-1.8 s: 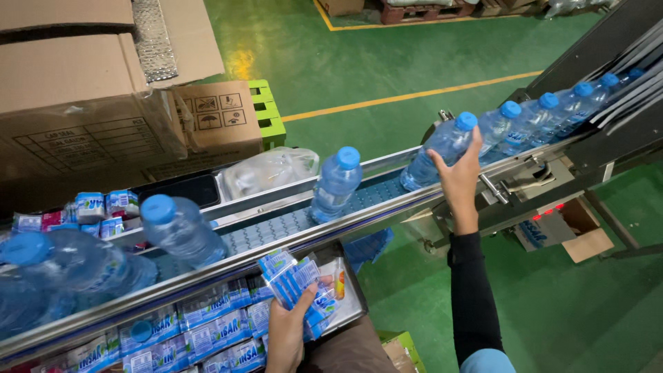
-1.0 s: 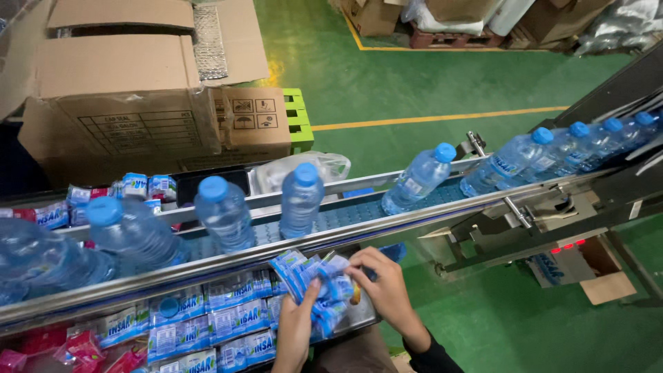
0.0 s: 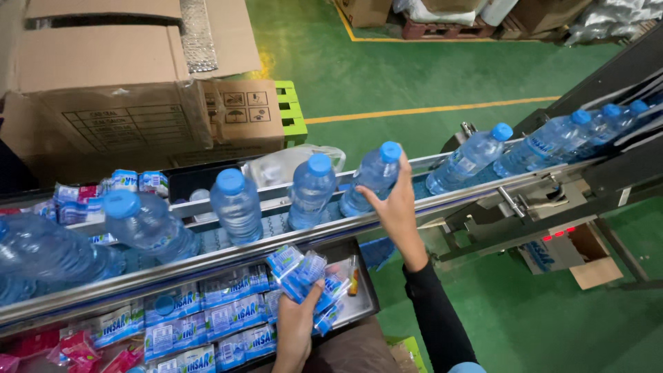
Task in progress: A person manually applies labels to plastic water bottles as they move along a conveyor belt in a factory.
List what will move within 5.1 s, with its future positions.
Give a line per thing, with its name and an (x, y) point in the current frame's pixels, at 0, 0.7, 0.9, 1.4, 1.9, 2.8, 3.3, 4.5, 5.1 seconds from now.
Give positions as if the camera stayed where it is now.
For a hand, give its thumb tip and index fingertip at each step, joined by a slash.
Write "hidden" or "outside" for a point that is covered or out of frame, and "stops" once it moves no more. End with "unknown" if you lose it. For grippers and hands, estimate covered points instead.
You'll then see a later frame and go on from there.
bundle of blue sleeve labels: (307, 284) (303, 282) (314, 283) (305, 284) (310, 281) (322, 274) (318, 279) (312, 277) (332, 282)
blue sleeve label: (373, 181) (419, 171) (419, 171) (419, 171) (419, 171) (419, 171) (419, 171) (419, 171) hidden
blue sleeve label: hidden (328, 273) (348, 218) (377, 155) (398, 177) (490, 158) stops
blue sleeve label: hidden hidden hidden hidden hidden (342, 250) (412, 152) (498, 154) (498, 154)
blue sleeve label: hidden hidden hidden hidden hidden hidden hidden (326, 255) (404, 201)
left hand: (320, 280)/(318, 270) (311, 279)/(315, 270) (324, 275)/(340, 274) (325, 286)/(322, 265) (326, 275)/(324, 262) (338, 271)/(335, 267) (344, 278)/(342, 265) (322, 268)/(326, 281) (348, 272)/(362, 274)
right hand: (358, 187)/(399, 149) (336, 271)/(338, 269) (356, 219)/(352, 213) (359, 156)/(365, 146) (380, 179)/(425, 140) (350, 249)/(346, 252) (410, 169)/(403, 161) (343, 261)/(344, 258) (409, 213)/(411, 206)

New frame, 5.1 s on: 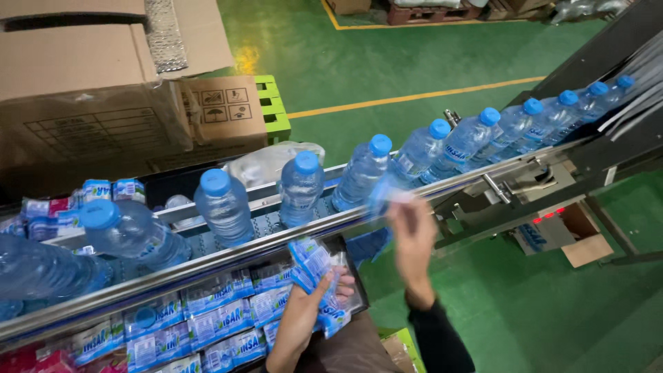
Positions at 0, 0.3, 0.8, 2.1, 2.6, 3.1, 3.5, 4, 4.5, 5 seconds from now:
bundle of blue sleeve labels: (317, 282) (313, 278) (309, 272) hidden hidden (282, 291) (325, 254) (336, 255) (347, 249) (361, 257)
blue sleeve label: (385, 197) (402, 141) (413, 168) (413, 168) hidden hidden hidden hidden hidden hidden
blue sleeve label: hidden hidden hidden (421, 116) (450, 123) (466, 137) (466, 137) (466, 137) (466, 137) hidden
blue sleeve label: hidden hidden hidden hidden hidden hidden hidden hidden (383, 254) (495, 110)
left hand: (333, 271)/(348, 272) (331, 277)/(301, 301) (329, 268)/(331, 262) unknown
right hand: (392, 209)/(394, 202) (396, 139)/(404, 128) (386, 203)/(411, 178) (407, 137)/(412, 132) (438, 134)/(443, 120) (447, 149)/(509, 121) (341, 246)/(343, 221) (349, 247)/(350, 221) (404, 254)/(395, 256) (493, 111)/(497, 105)

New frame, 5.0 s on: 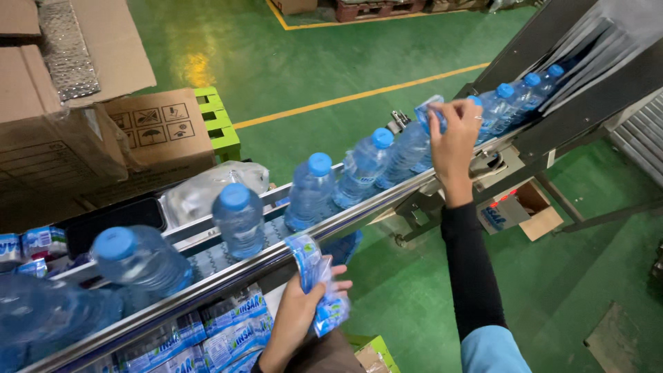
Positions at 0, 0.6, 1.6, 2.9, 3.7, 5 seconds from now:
bundle of blue sleeve labels: (317, 282) (291, 269) (308, 280) (311, 260) (306, 267) (312, 275)
blue sleeve label: (430, 114) (435, 142) hidden hidden hidden hidden
blue sleeve label: hidden hidden (428, 115) (459, 130) hidden hidden
blue sleeve label: hidden hidden hidden (346, 244) (435, 137) hidden
left hand: (326, 278)/(334, 264) (313, 260)/(319, 256) (320, 280)/(328, 260) (329, 256)/(331, 254) (323, 262)/(323, 258) (329, 259)/(336, 247)
right hand: (430, 113)/(432, 107) (385, 192)/(410, 168) (424, 112)/(424, 110) (359, 238)/(353, 239) (417, 136)/(463, 111) (412, 134)/(438, 110)

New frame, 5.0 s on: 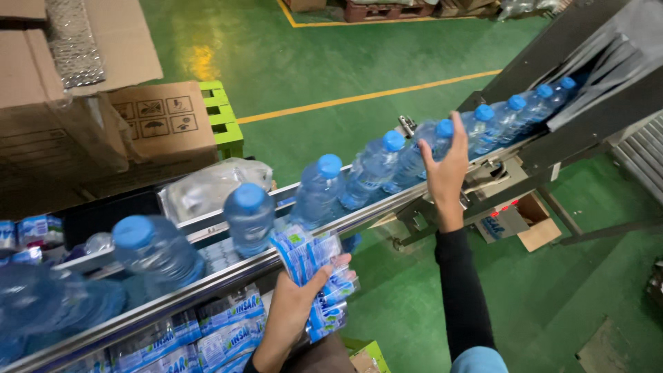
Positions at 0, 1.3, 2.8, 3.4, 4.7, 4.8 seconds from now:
bundle of blue sleeve labels: (315, 278) (317, 281) (312, 276) (314, 268) (296, 269) (299, 270)
blue sleeve label: hidden hidden (414, 133) (423, 155) hidden hidden
left hand: (333, 263)/(340, 250) (332, 278)/(341, 257) (324, 262)/(334, 255) (328, 253)/(338, 248) (312, 254)/(321, 245) (314, 254)/(323, 242)
right hand: (423, 138)/(451, 116) (415, 127)/(416, 124) (418, 127)/(418, 126) (387, 196)/(415, 167) (394, 155)/(446, 122) (396, 173)/(431, 148)

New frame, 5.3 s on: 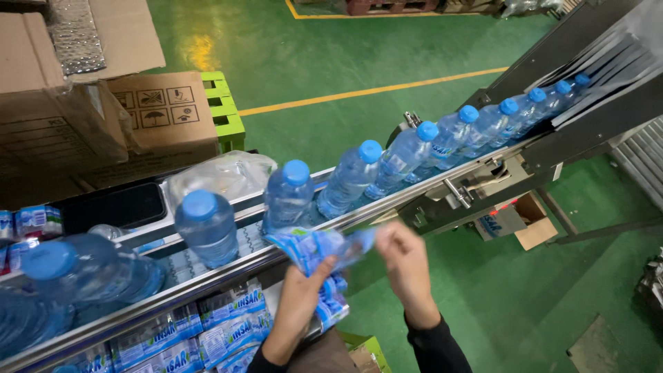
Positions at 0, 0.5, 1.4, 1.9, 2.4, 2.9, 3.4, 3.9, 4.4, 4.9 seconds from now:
bundle of blue sleeve labels: (314, 269) (310, 268) (304, 269) (308, 283) (303, 273) (306, 267) (321, 275) (301, 272) (294, 273) (312, 286)
blue sleeve label: (352, 247) (402, 133) (431, 155) hidden hidden hidden hidden hidden hidden hidden
blue sleeve label: hidden hidden (338, 256) (394, 136) (405, 150) (426, 153) (426, 153) hidden hidden hidden
blue sleeve label: hidden hidden hidden hidden hidden (321, 250) (372, 219) (399, 148) (412, 161) hidden
left hand: (331, 257)/(340, 255) (323, 253)/(331, 248) (321, 250)/(328, 243) (320, 278)/(331, 251) (321, 263)/(330, 258) (326, 262)/(325, 253) (333, 261)/(348, 258) (312, 272)/(318, 247) (312, 266)/(311, 254) (322, 273)/(337, 267)
right hand: (376, 239)/(379, 242) (391, 137)/(400, 124) (358, 250)/(355, 248) (385, 140)/(391, 136) (396, 152)/(433, 116) (332, 259)/(336, 257) (397, 220)/(395, 215) (391, 146)/(422, 116) (330, 250)/(327, 226) (390, 187)/(384, 172)

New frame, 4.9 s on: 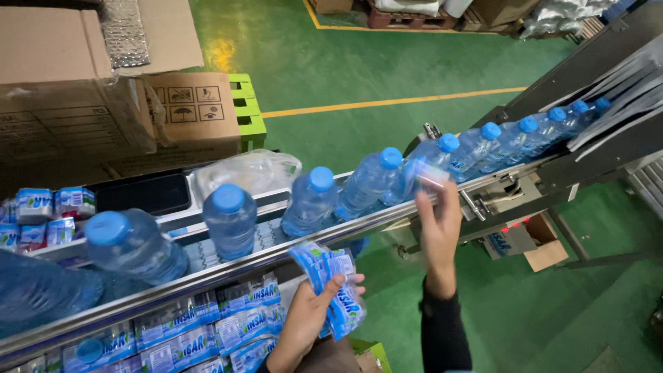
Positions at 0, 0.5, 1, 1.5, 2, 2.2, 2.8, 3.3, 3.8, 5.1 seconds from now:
bundle of blue sleeve labels: (330, 285) (309, 275) (301, 273) (312, 285) (300, 282) (295, 274) (301, 292) (290, 287) (282, 292) (273, 285)
blue sleeve label: (425, 178) (407, 172) (425, 171) hidden hidden hidden hidden hidden hidden hidden
blue sleeve label: hidden hidden (333, 255) (391, 152) (395, 178) (402, 181) hidden hidden hidden hidden
blue sleeve label: hidden hidden hidden hidden hidden hidden (376, 163) (374, 183) (398, 184) hidden
blue sleeve label: hidden hidden hidden hidden hidden hidden hidden hidden (315, 275) (365, 189)
left hand: (342, 272)/(355, 269) (319, 271)/(324, 251) (323, 268)/(320, 257) (331, 273)/(347, 276) (318, 273)/(324, 257) (320, 272)/(315, 256) (318, 294)/(331, 274) (306, 281)/(304, 269) (302, 284)/(301, 283) (293, 283)/(291, 276)
right hand: (416, 193)/(411, 179) (393, 171)/(445, 141) (345, 255)/(342, 248) (392, 160)/(391, 156) (386, 181)/(436, 155) (349, 246)/(358, 218) (377, 177)/(373, 173) (364, 184)/(414, 151) (318, 262)/(310, 255) (358, 207)/(392, 183)

